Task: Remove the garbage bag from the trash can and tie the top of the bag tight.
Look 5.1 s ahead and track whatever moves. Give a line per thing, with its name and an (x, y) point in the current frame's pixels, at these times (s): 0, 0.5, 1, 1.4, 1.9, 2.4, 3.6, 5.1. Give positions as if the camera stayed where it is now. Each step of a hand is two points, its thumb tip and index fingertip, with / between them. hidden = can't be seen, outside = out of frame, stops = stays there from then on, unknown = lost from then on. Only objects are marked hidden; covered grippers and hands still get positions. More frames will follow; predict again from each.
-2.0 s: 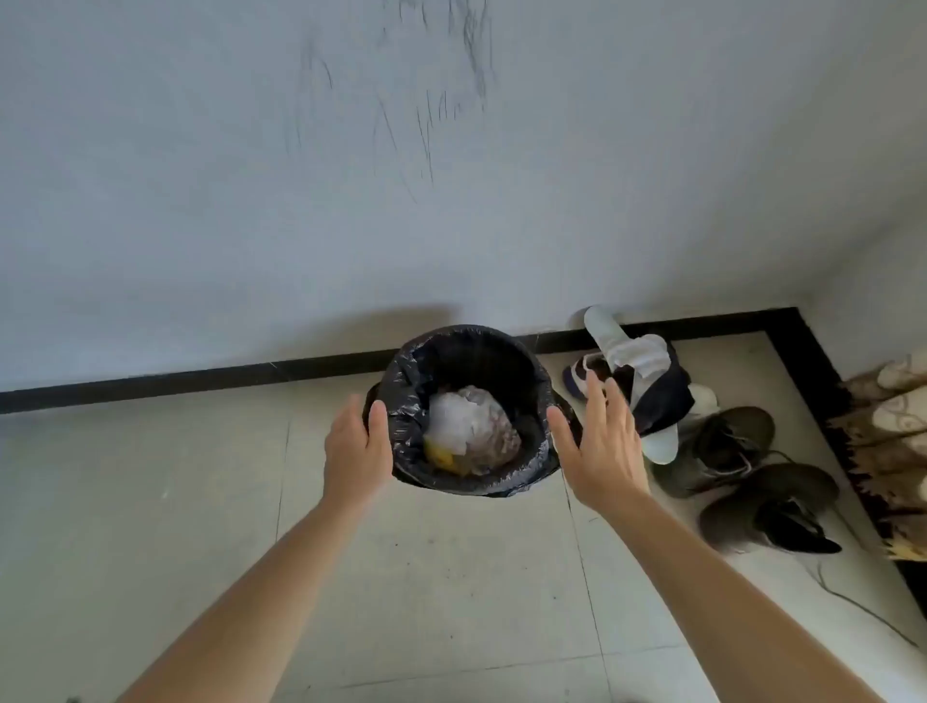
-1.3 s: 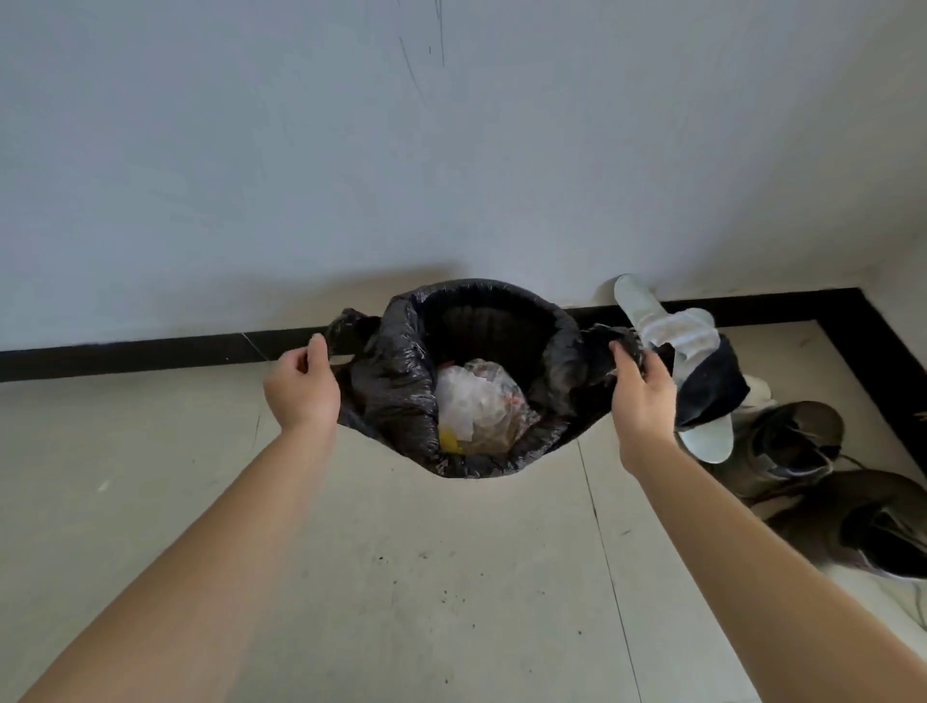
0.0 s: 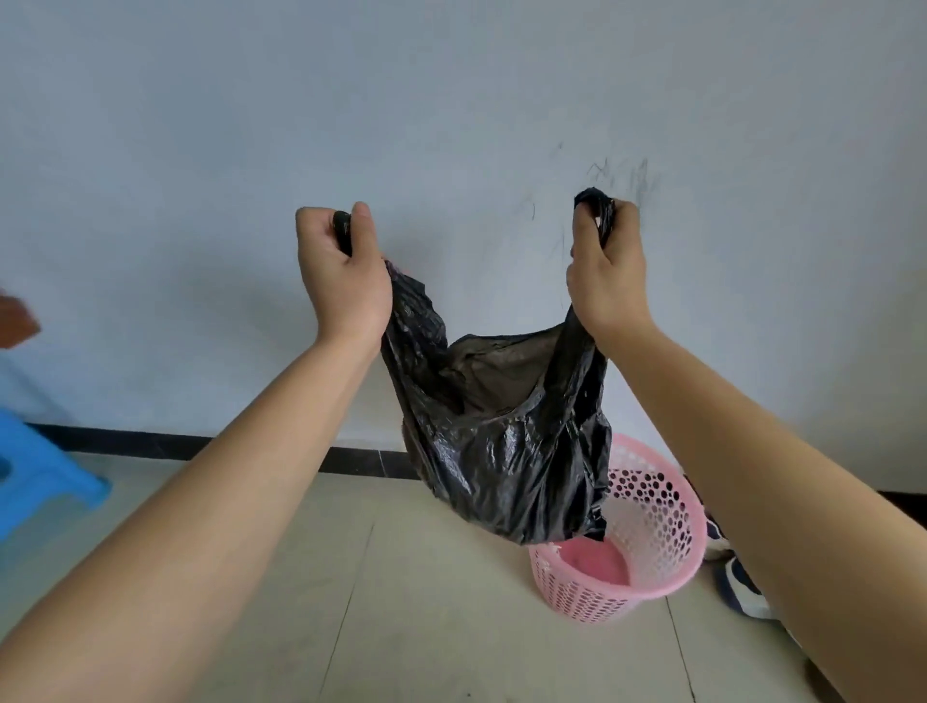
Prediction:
black garbage bag: (503, 439) (408, 615) (393, 639) (392, 636) (412, 624) (412, 631) (414, 638) (406, 632)
left hand: (356, 207)/(347, 234) (334, 465)/(330, 460) (381, 540)/(374, 518) (341, 499)/(350, 524) (370, 525)/(357, 541) (359, 503)/(362, 524) (395, 568)/(400, 555) (373, 526)/(386, 521)
right hand: (585, 207)/(585, 225) (443, 458)/(457, 456) (411, 552)/(498, 512) (416, 574)/(433, 568) (435, 543)/(453, 574) (410, 576)/(431, 591) (441, 572)/(437, 562) (417, 584)/(414, 581)

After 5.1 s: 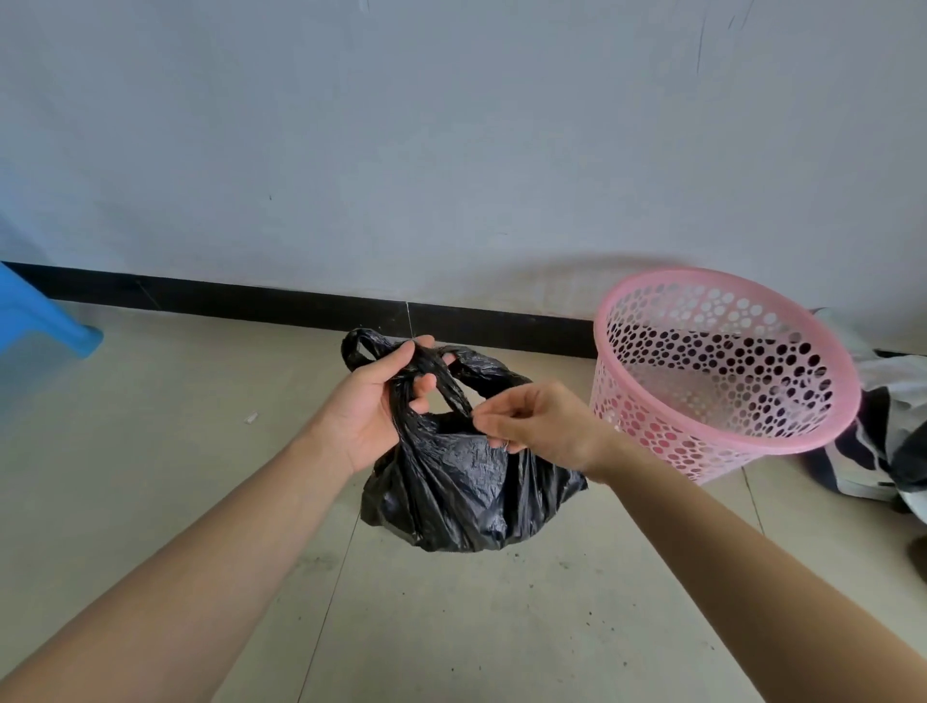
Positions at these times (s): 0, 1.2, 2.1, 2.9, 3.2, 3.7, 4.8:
black garbage bag: (463, 478) (462, 481) (464, 485) (450, 484) (457, 475) (453, 506) (450, 510)
left hand: (419, 349)/(436, 345) (414, 344)/(426, 367) (419, 427)/(411, 440) (365, 426)/(373, 443) (412, 375)/(419, 394) (409, 365)/(415, 387) (442, 396)/(459, 407)
right hand: (478, 423)/(473, 421) (491, 348)/(476, 375) (492, 425)/(490, 430) (536, 418)/(518, 431) (511, 388)/(499, 404) (461, 433)/(469, 429) (515, 333)/(481, 347)

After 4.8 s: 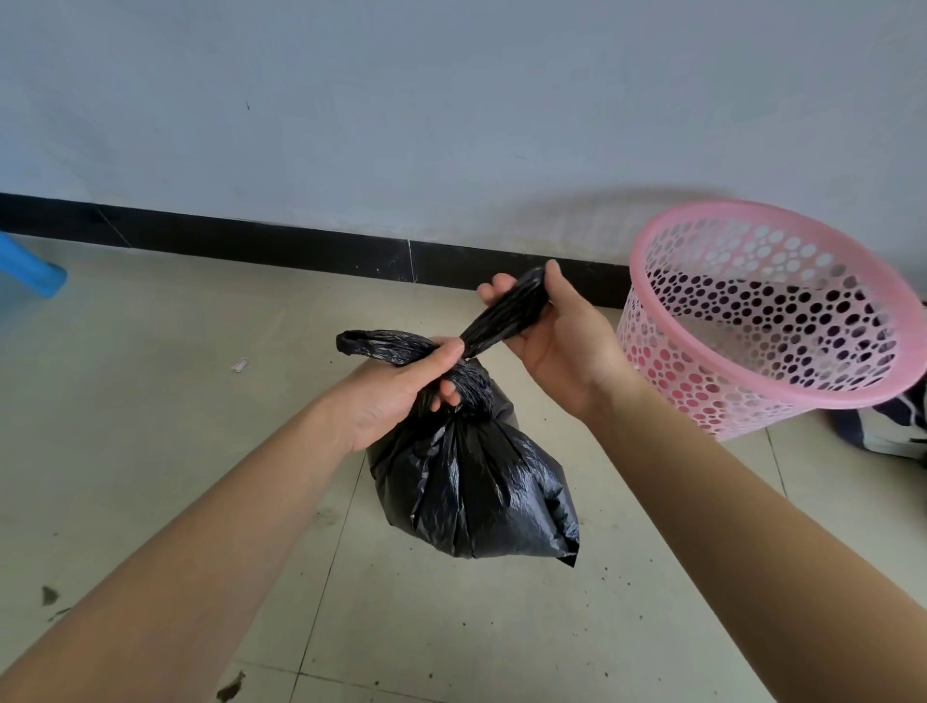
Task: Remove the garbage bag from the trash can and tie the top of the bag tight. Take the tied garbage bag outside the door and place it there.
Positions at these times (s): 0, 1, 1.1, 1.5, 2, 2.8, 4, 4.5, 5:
black garbage bag: (469, 467) (473, 452) (472, 443) (477, 441) (460, 461) (451, 457) (467, 450) (504, 230) hidden
left hand: (461, 340)/(478, 354) (465, 366)/(408, 371) (459, 384)/(393, 373) (453, 395)/(409, 381) (431, 379)/(421, 366) (454, 385)/(446, 359) (442, 379)/(409, 385) (405, 125)/(399, 172) unknown
right hand: (547, 267)/(507, 284) (531, 346)/(532, 360) (522, 363)/(522, 368) (506, 367)/(491, 325) (480, 404)/(468, 395) (484, 412)/(468, 403) (512, 435)/(538, 405) (597, 146)/(598, 135) unknown

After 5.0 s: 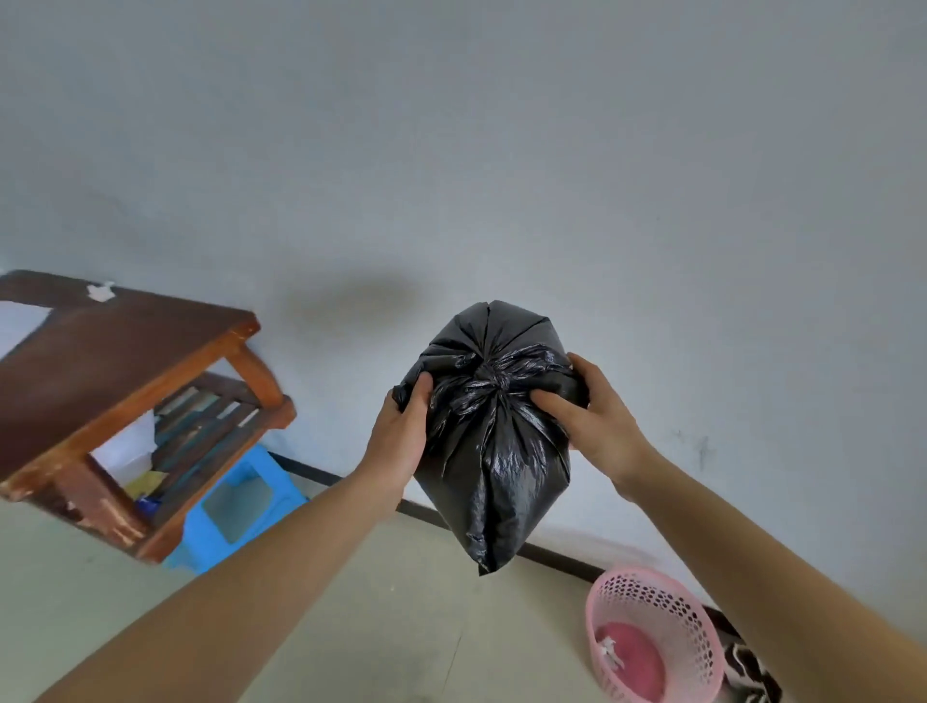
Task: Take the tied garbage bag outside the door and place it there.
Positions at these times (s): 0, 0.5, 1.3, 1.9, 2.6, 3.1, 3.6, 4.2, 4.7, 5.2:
black garbage bag: (488, 425) outside hidden hidden hidden hidden hidden hidden hidden hidden
left hand: (424, 373)/(425, 381) outside unknown
right hand: (531, 393)/(560, 352) (110, 300)/(177, 218) unknown

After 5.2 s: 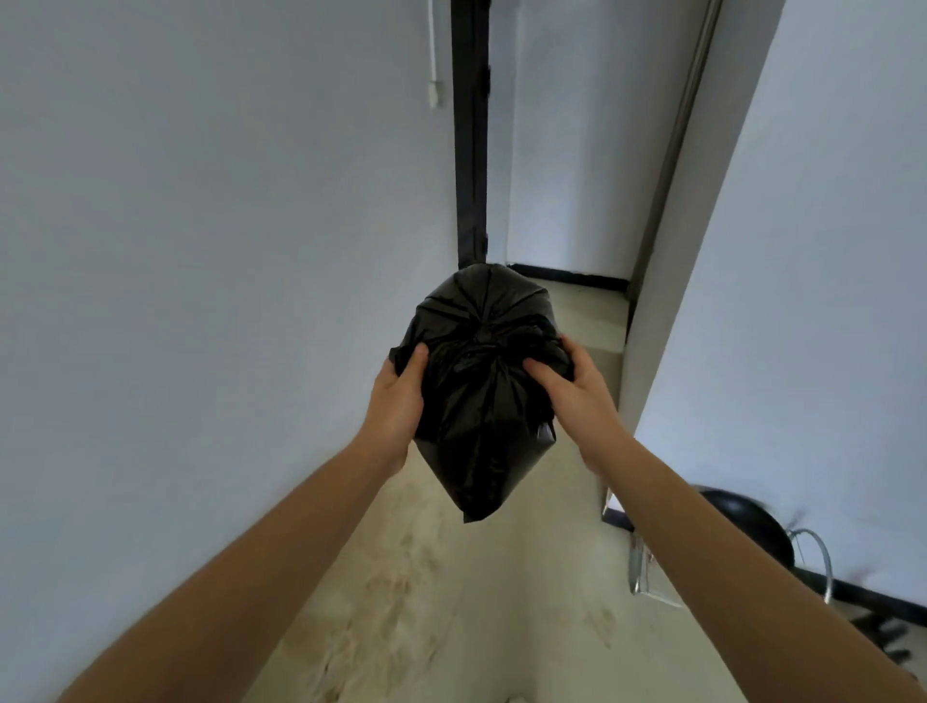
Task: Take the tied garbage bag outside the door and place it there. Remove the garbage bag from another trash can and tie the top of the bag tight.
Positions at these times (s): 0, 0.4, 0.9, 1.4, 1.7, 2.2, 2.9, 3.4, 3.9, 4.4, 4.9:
black garbage bag: (482, 381) (472, 211) (456, 153) (484, 171) (479, 220) (468, 317) (470, 305) (470, 305) hidden hidden hidden
left hand: (425, 343)/(431, 340) (434, 205)/(436, 210) (435, 154)/(438, 159) (468, 177)/(467, 184) (465, 231)/(466, 236) (456, 326)/(458, 325) (466, 274)/(462, 276) (509, 126)/(505, 116) (575, 119)/(585, 106) (607, 139)/(637, 111) (728, 220)/(787, 194)
right hand: (527, 357)/(543, 328) (495, 210)/(506, 198) (474, 156)/(483, 150) (494, 178)/(501, 176) (489, 229)/(490, 229) (480, 323)/(479, 325) (486, 280)/(489, 279) (539, 131)/(547, 121) (598, 130)/(617, 113) (586, 166)/(605, 134) (705, 281)/(760, 256)

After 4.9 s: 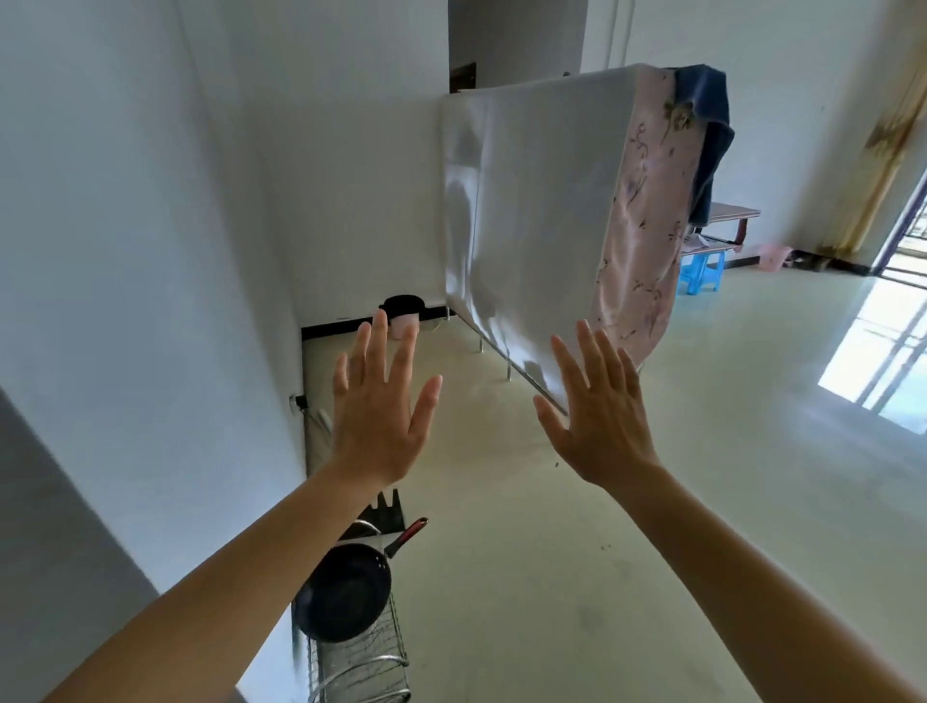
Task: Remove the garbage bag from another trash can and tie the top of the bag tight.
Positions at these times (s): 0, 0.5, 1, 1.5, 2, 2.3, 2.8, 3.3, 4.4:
left hand: (431, 377)/(408, 326) (447, 264)/(434, 239) (481, 235)/(471, 223) (426, 217)/(415, 211) (411, 197)/(401, 190) (408, 192)/(400, 186) (385, 204)/(378, 199) (388, 242)/(381, 240) (384, 302)/(386, 306)
right hand: (541, 397)/(562, 338) (521, 275)/(536, 240) (519, 244)/(528, 222) (454, 223)/(455, 210) (436, 203)/(439, 194) (430, 194)/(433, 186) (407, 206)/(410, 198) (409, 241)/(413, 239) (421, 300)/(422, 311)

